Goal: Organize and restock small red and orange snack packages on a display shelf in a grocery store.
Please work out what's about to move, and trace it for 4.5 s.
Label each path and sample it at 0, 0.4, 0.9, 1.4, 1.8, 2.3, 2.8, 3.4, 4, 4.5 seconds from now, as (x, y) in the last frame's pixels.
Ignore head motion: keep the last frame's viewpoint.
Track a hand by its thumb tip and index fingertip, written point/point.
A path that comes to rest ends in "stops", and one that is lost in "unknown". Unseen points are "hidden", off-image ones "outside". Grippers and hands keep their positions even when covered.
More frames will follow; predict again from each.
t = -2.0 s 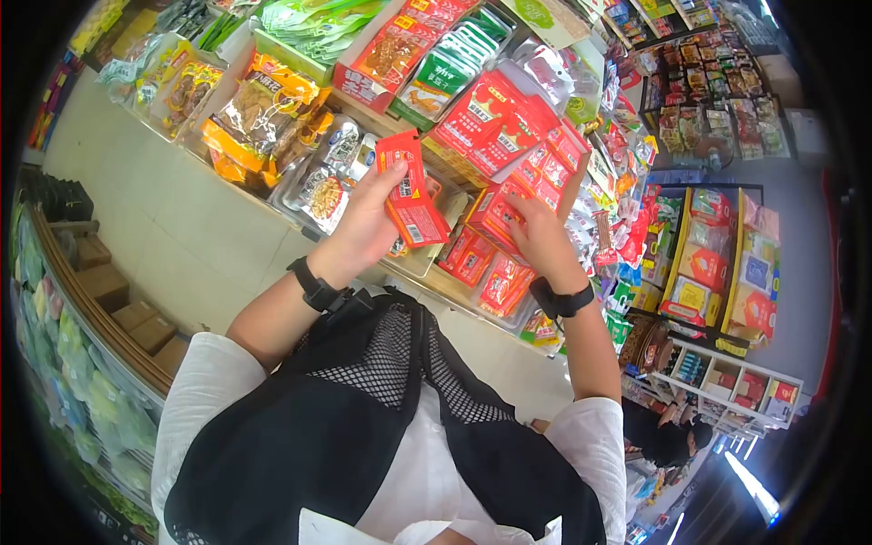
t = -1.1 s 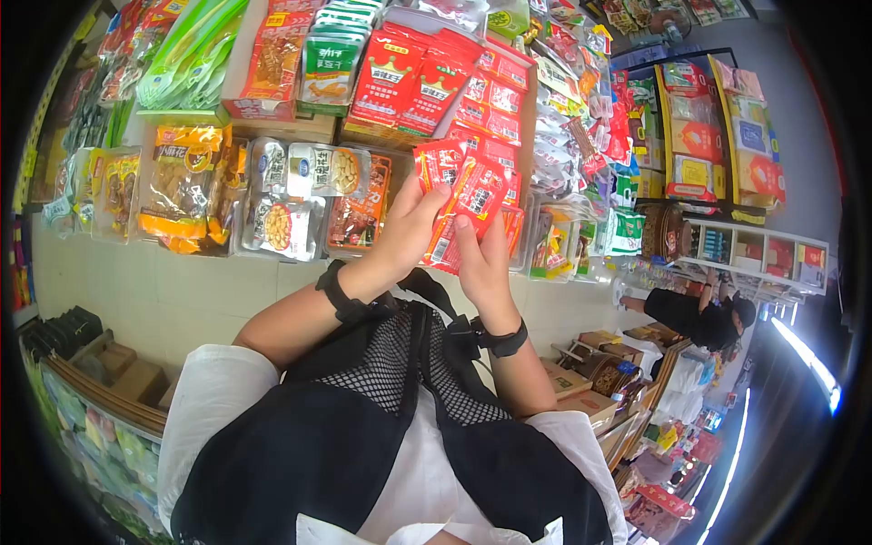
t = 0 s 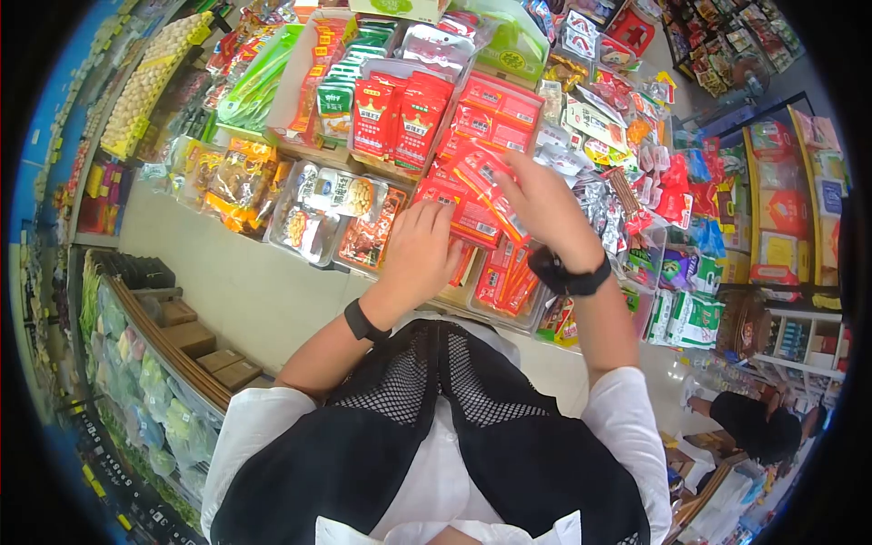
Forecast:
first bunch of red snack packets: (490, 188) (476, 158) (475, 156) (481, 161) stops
second bunch of red snack packets: (462, 263) (462, 263) (462, 263) (443, 252) (444, 239) (458, 254) (525, 331) (538, 269) (483, 247) (447, 217)
left hand: (455, 236)/(451, 206) (456, 247)/(452, 218) (418, 235)/(414, 220) (453, 264)/(434, 231) (455, 257)/(453, 231) (453, 271)/(454, 256) (516, 343)/(534, 314) (531, 278)/(557, 256) (472, 246)/(474, 220) (425, 212)/(424, 187)
right hand: (496, 173)/(505, 166) (464, 173)/(470, 158) (475, 196)/(478, 172) (559, 314)/(561, 310) (555, 327)/(556, 325) (553, 329)/(554, 326) (548, 354)/(551, 311) (548, 272)/(550, 255) (503, 239)/(501, 228) (460, 211)/(470, 191)

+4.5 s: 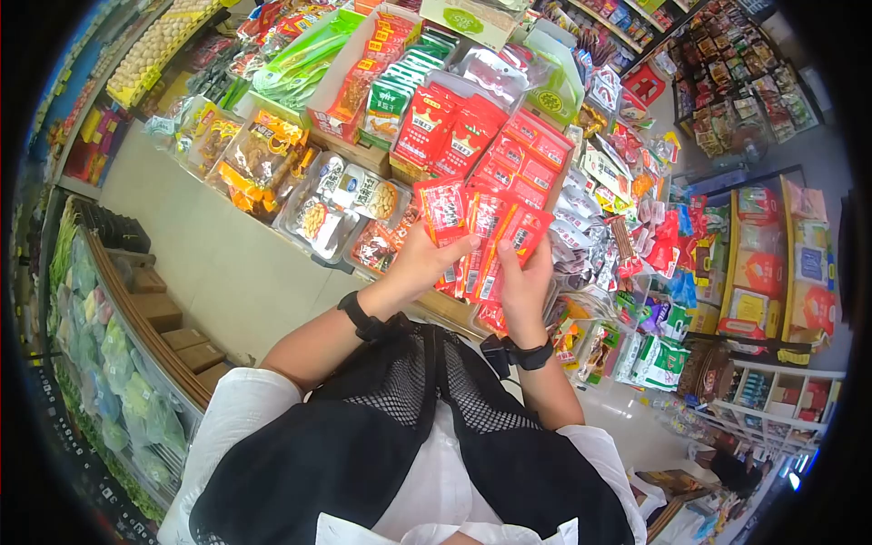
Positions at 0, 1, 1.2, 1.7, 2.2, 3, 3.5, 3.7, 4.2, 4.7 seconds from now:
second bunch of red snack packets: (482, 238) (455, 267) (455, 264) (534, 187) (530, 163) stops
third bunch of red snack packets: (460, 269) (460, 269) (460, 269) (460, 269) (460, 269) (472, 267) (465, 265) (462, 262) (469, 265) (502, 320)
left hand: (475, 232)/(474, 208) (450, 259)/(463, 241) (446, 254)/(446, 231) (421, 275)/(417, 276) (434, 294)/(429, 292) (478, 276)/(471, 242) (480, 282)/(467, 251) (477, 279)/(459, 247) (482, 275)/(465, 247) (494, 341)/(509, 312)
right hand: (504, 237)/(513, 220) (462, 268)/(481, 242) (454, 263)/(464, 249) (543, 178)/(549, 169) (528, 155)/(533, 149) (590, 253)/(584, 236) (581, 335)/(577, 327) (558, 338)/(554, 332) (531, 343)/(526, 339) (523, 310)/(517, 300)

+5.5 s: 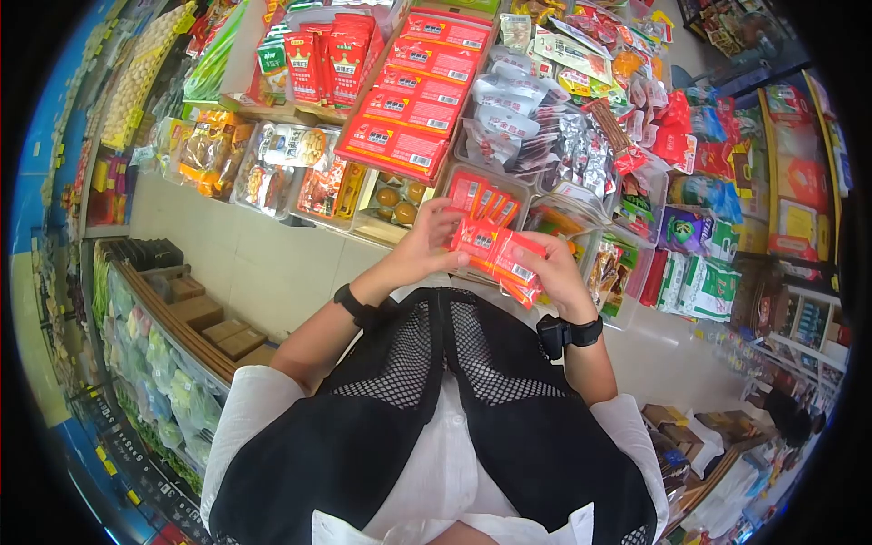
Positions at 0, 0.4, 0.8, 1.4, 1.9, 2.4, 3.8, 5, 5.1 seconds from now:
third bunch of red snack packets: (499, 256) (493, 221) (486, 220) (454, 206) (447, 201) (411, 198) (383, 133) (395, 137) (395, 137)
left hand: (466, 254)/(455, 200) (485, 232)/(508, 225) (479, 220)/(488, 193) (435, 201)/(437, 183) (390, 188)/(401, 172) (345, 182)/(365, 155) (301, 238)/(304, 238) stops
right hand: (511, 249)/(503, 240) (517, 239)/(515, 206) (489, 224)/(500, 205) (467, 190)/(462, 181) (471, 177)/(462, 170) (407, 186)/(407, 177) (353, 156)/(357, 118) (405, 94)/(412, 71) (402, 96)/(408, 73)

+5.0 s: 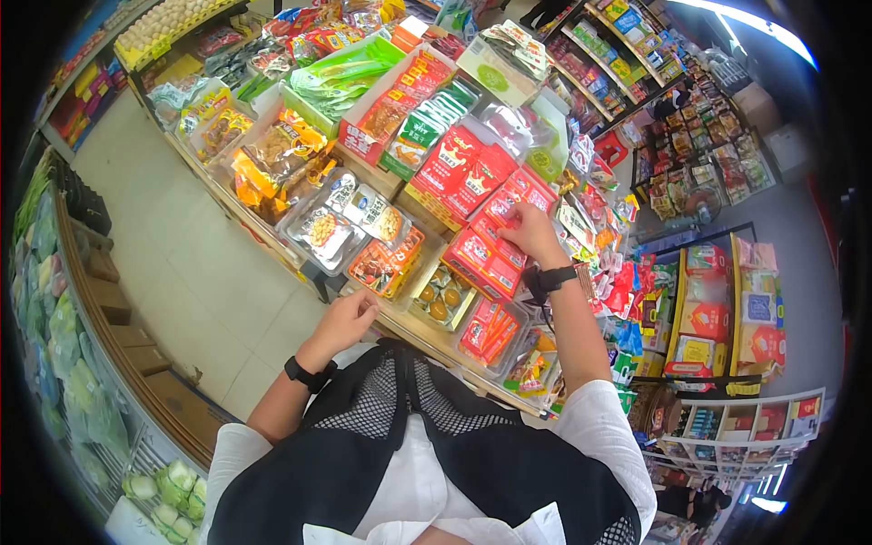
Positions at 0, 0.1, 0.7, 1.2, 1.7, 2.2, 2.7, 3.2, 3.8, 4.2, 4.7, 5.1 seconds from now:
fourth bunch of red snack packets: (489, 331) (489, 331) (489, 331) (489, 331) (489, 331) (498, 321) (489, 314) (497, 320) (525, 377) (479, 396) (478, 339) (455, 333)
left hand: (376, 305)/(372, 305) (378, 305)/(373, 305) (382, 310)/(378, 310) (414, 345)/(409, 339) (485, 353)/(487, 330) (500, 347)/(493, 317) (496, 336)/(482, 308) (497, 333)/(496, 314) (515, 373)/(537, 349) (474, 380)/(495, 373) (421, 336)/(417, 302) (441, 331)/(463, 321)
right hand: (504, 230)/(512, 215) (503, 231)/(511, 216) (493, 244)/(501, 230) (491, 281)/(497, 268) (510, 388)/(514, 382) (528, 428)/(528, 425) (531, 443)/(531, 441) (526, 444)/(525, 442) (539, 395)/(521, 393) (481, 384)/(467, 374) (472, 361)/(472, 336) (452, 356)/(473, 338)

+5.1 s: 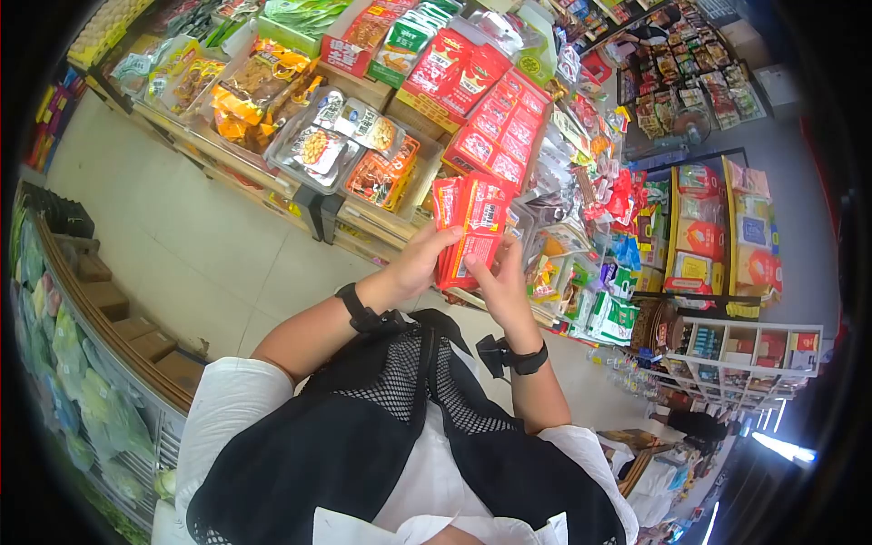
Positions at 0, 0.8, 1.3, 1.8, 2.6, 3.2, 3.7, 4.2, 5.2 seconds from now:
fourth bunch of red snack packets: (470, 228) (537, 213) (559, 217) (537, 201) (518, 185) (516, 118) (540, 105) (523, 94) (534, 87)
left hand: (457, 223)/(477, 213) (548, 212)/(540, 194) (566, 214)/(559, 199) (538, 190)/(532, 179) (505, 158)/(499, 148) (445, 178)/(441, 174) (405, 176)/(404, 176) (405, 186)/(403, 186) (396, 187)/(395, 188)
right hand: (470, 250)/(488, 232) (566, 216)/(559, 205) (585, 213)/(577, 203) (566, 201)/(556, 191) (518, 185)/(516, 179) (519, 110)/(519, 100) (543, 100)/(542, 93) (517, 100)/(519, 91) (536, 87)/(535, 79)

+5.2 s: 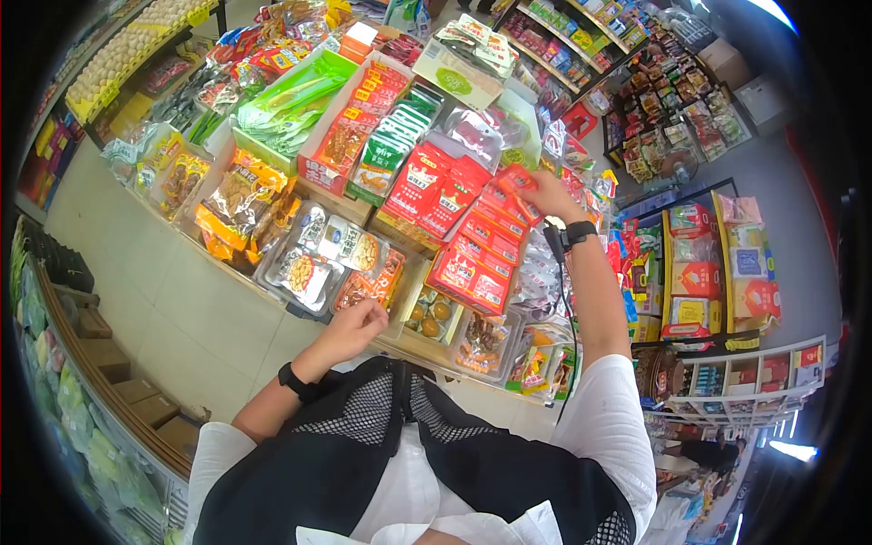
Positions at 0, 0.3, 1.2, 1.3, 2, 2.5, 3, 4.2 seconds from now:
left hand: (381, 319)/(381, 318) (385, 317)/(384, 317) (408, 326)/(405, 324) (410, 328)/(407, 327) (406, 338)/(404, 336) (430, 349)/(429, 347) (500, 306)/(505, 287) unknown
right hand: (518, 190)/(517, 178) (514, 184)/(514, 172) (507, 206)/(506, 187) (509, 206)/(507, 188) (496, 233)/(496, 209) (496, 258)/(499, 237) (525, 383)/(527, 384) (549, 414)/(554, 411)

